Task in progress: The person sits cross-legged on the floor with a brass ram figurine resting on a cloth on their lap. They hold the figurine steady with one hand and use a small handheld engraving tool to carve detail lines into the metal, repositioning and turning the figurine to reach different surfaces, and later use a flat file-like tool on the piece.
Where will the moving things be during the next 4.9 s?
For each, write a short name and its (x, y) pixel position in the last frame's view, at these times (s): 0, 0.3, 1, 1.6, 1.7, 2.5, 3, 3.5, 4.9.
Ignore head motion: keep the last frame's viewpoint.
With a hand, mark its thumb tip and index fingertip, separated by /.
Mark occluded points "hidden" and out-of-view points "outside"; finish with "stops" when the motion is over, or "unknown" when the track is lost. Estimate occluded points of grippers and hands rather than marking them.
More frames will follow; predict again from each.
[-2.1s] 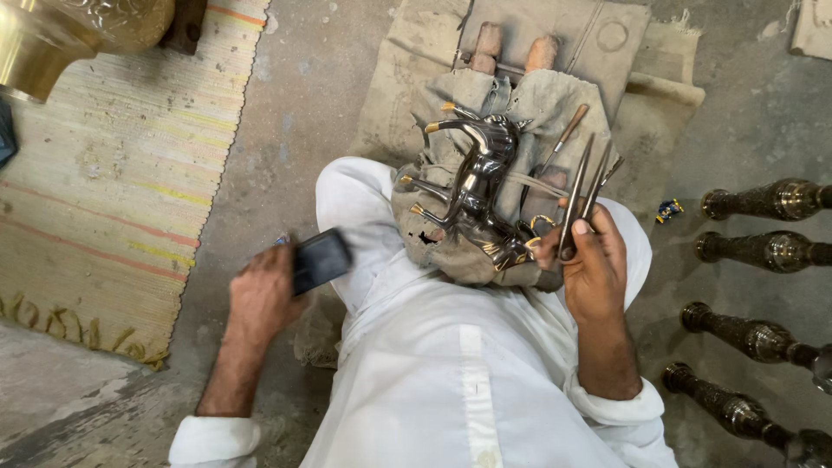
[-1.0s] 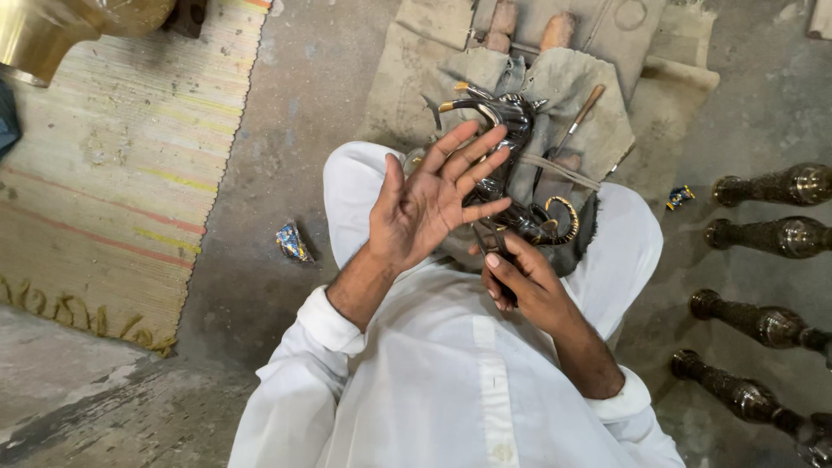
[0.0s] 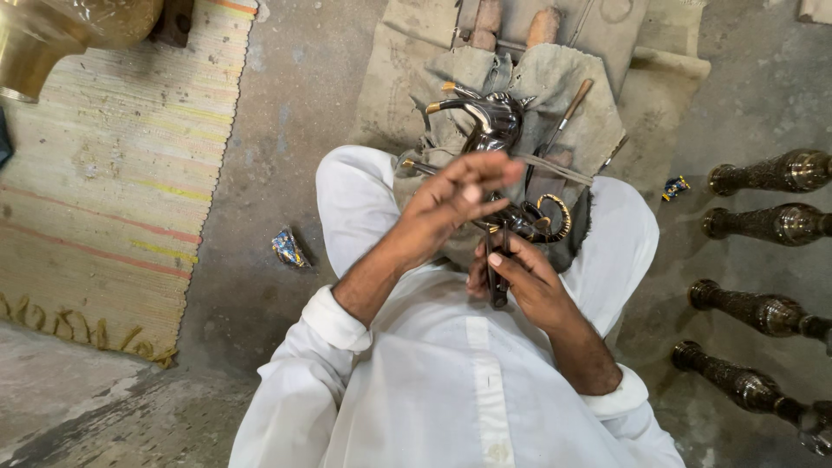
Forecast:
two-pronged metal divider tool: (498, 263) (502, 262) (502, 265) (497, 271) (494, 274) (496, 275) (497, 274) (497, 274) (601, 215)
left hand: (481, 194)/(505, 155) (499, 256)/(523, 245) (501, 267)/(518, 262) (427, 177)/(489, 149) (411, 161)/(487, 139) (411, 158)/(489, 139) (413, 157)/(491, 138) (413, 156)/(490, 140) (494, 201)/(478, 153)
right hand: (494, 255)/(479, 255) (478, 279)/(476, 268) (483, 278)/(485, 281) (499, 250)/(478, 256) (496, 248)/(471, 251) (495, 247)/(468, 247) (496, 246)/(469, 247) (496, 245)/(469, 247) (565, 221)/(567, 209)

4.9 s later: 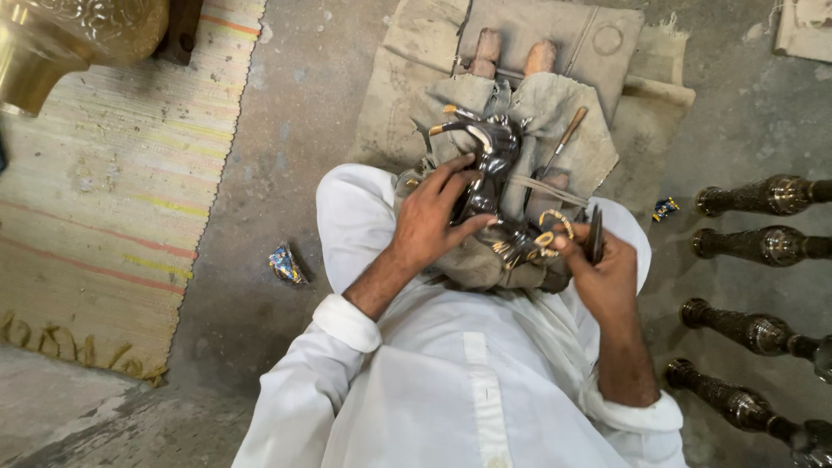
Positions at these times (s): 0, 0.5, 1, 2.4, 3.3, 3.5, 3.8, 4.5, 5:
dark brass ram figurine: (490, 182) (491, 163) (491, 160) (491, 168) (492, 163) (494, 161) (494, 160) (494, 160) (493, 152)
two-pronged metal divider tool: (595, 234) (603, 206) (547, 177) hidden (539, 166) (538, 166) (529, 161) (528, 158) (521, 154)
left hand: (492, 220)/(477, 174) (499, 182)/(479, 138) (497, 172)/(480, 146) (501, 187)/(483, 136) (500, 166)/(484, 139) (499, 166)/(483, 139) (499, 165)/(484, 139) (499, 164)/(484, 139) (477, 163)/(483, 135)
right hand: (560, 240)/(562, 228) (585, 206)/(594, 172) (539, 186)/(548, 160) (535, 178)/(527, 174) (534, 181)/(538, 154) (532, 177)/(536, 150) (539, 177)/(524, 151) (528, 177)/(524, 149) (510, 188)/(509, 177)

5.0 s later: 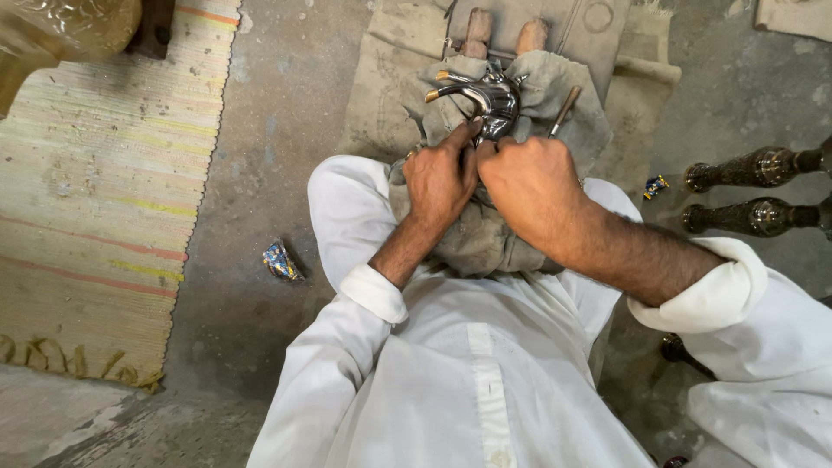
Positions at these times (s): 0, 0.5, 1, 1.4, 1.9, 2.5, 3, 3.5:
dark brass ram figurine: (489, 135) (488, 149) (489, 150) (479, 150) (484, 152) (473, 157) stops
two-pronged metal divider tool: (516, 137) (508, 133) (501, 129) (533, 155) (566, 183) (570, 193) (550, 204) (544, 209)
left hand: (471, 148)/(476, 120) (467, 153)/(475, 122) (468, 160)/(473, 128) (461, 156)/(464, 123) (473, 153)/(459, 123) (464, 158)/(453, 125) stops
right hand: (506, 172)/(504, 161) (533, 150)/(530, 139) (538, 138)/(526, 126) (506, 141)/(497, 129) (566, 187)/(563, 181) (532, 213)/(558, 183) (511, 228)/(542, 197) (506, 233)/(536, 202)

